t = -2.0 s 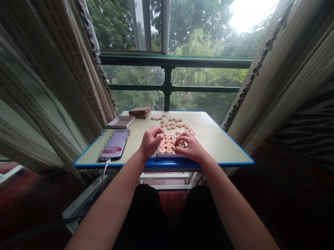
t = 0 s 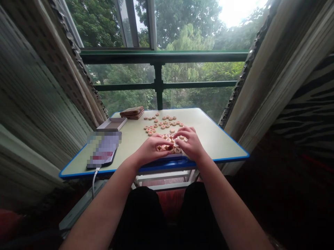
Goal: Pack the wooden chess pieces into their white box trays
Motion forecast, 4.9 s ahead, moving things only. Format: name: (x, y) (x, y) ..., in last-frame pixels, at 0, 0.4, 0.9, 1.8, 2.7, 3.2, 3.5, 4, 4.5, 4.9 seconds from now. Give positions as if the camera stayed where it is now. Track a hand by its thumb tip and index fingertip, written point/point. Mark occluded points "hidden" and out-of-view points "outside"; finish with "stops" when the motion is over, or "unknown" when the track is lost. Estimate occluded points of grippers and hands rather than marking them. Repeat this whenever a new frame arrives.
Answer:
left hand: (171, 152)/(175, 146) (171, 152)/(175, 147) (171, 153)/(173, 149) (166, 139)/(168, 140) (156, 130)/(161, 131) (156, 131)/(161, 132) (153, 129)/(158, 131) (151, 130)/(155, 131) (152, 142)/(157, 132) (151, 141)/(157, 132)
right hand: (176, 139)/(173, 139) (177, 137)/(174, 140) (178, 137)/(174, 139) (180, 135)/(176, 137) (179, 136)/(172, 134) (177, 136)/(172, 133) (183, 134)/(175, 131) (185, 134)/(182, 134) (183, 135)/(181, 137) (182, 135)/(181, 137)

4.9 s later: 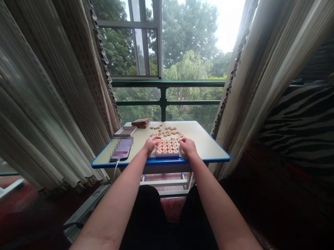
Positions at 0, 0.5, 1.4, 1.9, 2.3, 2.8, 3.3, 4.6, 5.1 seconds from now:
left hand: (157, 144)/(161, 138) (157, 145)/(161, 138) (159, 143)/(162, 139) (157, 140)/(160, 139) (156, 139)/(160, 139) (157, 138)/(160, 138) (154, 134)/(155, 136) (153, 134)/(155, 137) (146, 132)/(148, 133)
right hand: (180, 141)/(179, 143) (178, 142)/(178, 140) (179, 143)/(179, 142) (181, 142)/(179, 142) (182, 142)/(181, 138) (183, 144)/(179, 142) (180, 142)/(178, 141) (180, 145)/(175, 141) (181, 137)/(176, 132)

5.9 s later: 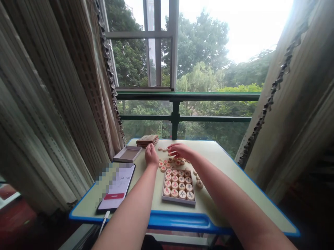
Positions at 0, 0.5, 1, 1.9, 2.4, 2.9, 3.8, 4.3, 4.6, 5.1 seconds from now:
printed chess box lid: (148, 140) (148, 140) (146, 140) (152, 140) (168, 147) (178, 152) (179, 168) (180, 177) (179, 180) (179, 182)
left hand: (150, 145)/(153, 144) (142, 144)/(146, 141) (145, 143)/(150, 141) (139, 143)/(148, 142) (158, 143)/(161, 142) (167, 146)/(169, 146) (166, 163)/(171, 162) (167, 171)/(167, 168) (166, 171)/(166, 172) (167, 173)/(166, 170)
right hand: (169, 149)/(167, 148) (155, 140)/(154, 140) (150, 138)/(150, 139) (158, 141)/(158, 135) (176, 148)/(181, 142) (186, 150)/(185, 150) (191, 166)/(190, 158) (194, 177)/(194, 172) (193, 178)/(193, 174) (191, 178)/(192, 176)

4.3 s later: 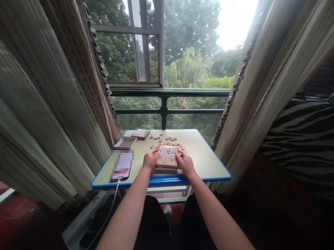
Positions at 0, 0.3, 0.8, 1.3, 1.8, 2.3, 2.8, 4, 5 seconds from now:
printed chess box lid: (168, 156) (167, 157) (168, 159) (168, 160) (166, 161) (166, 158) (182, 150) (193, 134) (193, 132)
left hand: (159, 152)/(159, 150) (158, 152)/(158, 153) (158, 154)/(158, 152) (159, 154)/(158, 153) (161, 155)/(159, 159) (162, 154)/(164, 154) (175, 146)/(178, 147) (193, 141)/(188, 134) (192, 138)/(187, 136)
right hand: (177, 154)/(177, 151) (177, 154)/(177, 153) (175, 155)/(177, 154) (176, 155)/(176, 156) (176, 155)/(175, 159) (176, 153)/(173, 157) (190, 144)/(188, 150) (200, 135)/(201, 134) (199, 137)/(197, 134)

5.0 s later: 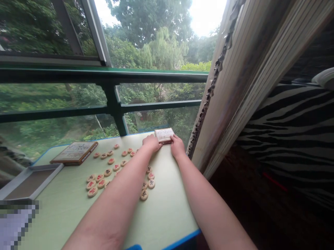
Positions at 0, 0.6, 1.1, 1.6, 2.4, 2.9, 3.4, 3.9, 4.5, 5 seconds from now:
empty white box tray: (27, 183) (27, 183) (27, 183) (27, 183) (25, 182) (23, 184) (76, 218) (102, 233) stops
left hand: (163, 144)/(157, 141) (163, 144)/(158, 140) (142, 151)/(143, 144) (83, 181)/(92, 167) outside/(1, 183) outside/(14, 187) (75, 182)/(79, 173) (92, 194)/(98, 190) (102, 168)/(108, 165) (108, 171)/(110, 173)
right hand: (173, 141)/(171, 136) (176, 142)/(172, 142) (166, 144)/(162, 143) (112, 200)/(111, 180) (20, 205)/(27, 187) (23, 195)/(37, 192) (99, 223)/(96, 226) (125, 183)/(126, 178) (124, 176)/(129, 180) (123, 185)/(126, 185)

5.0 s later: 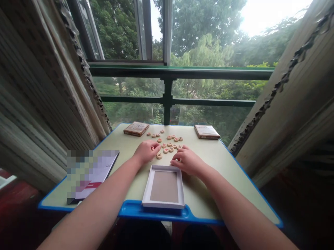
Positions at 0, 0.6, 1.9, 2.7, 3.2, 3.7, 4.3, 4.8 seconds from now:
left hand: (161, 146)/(160, 149) (157, 144)/(159, 137) (152, 143)/(156, 139) (153, 137)/(154, 138) (145, 138)/(149, 136) (141, 138)/(146, 138) (139, 137)/(145, 138) (151, 141)/(153, 141)
right hand: (171, 161)/(173, 163) (189, 151)/(195, 147) (189, 150)/(183, 148) (173, 142)/(172, 140) (169, 136)/(163, 138) (157, 132)/(156, 131) (153, 141)/(149, 142) (165, 136)/(160, 137)

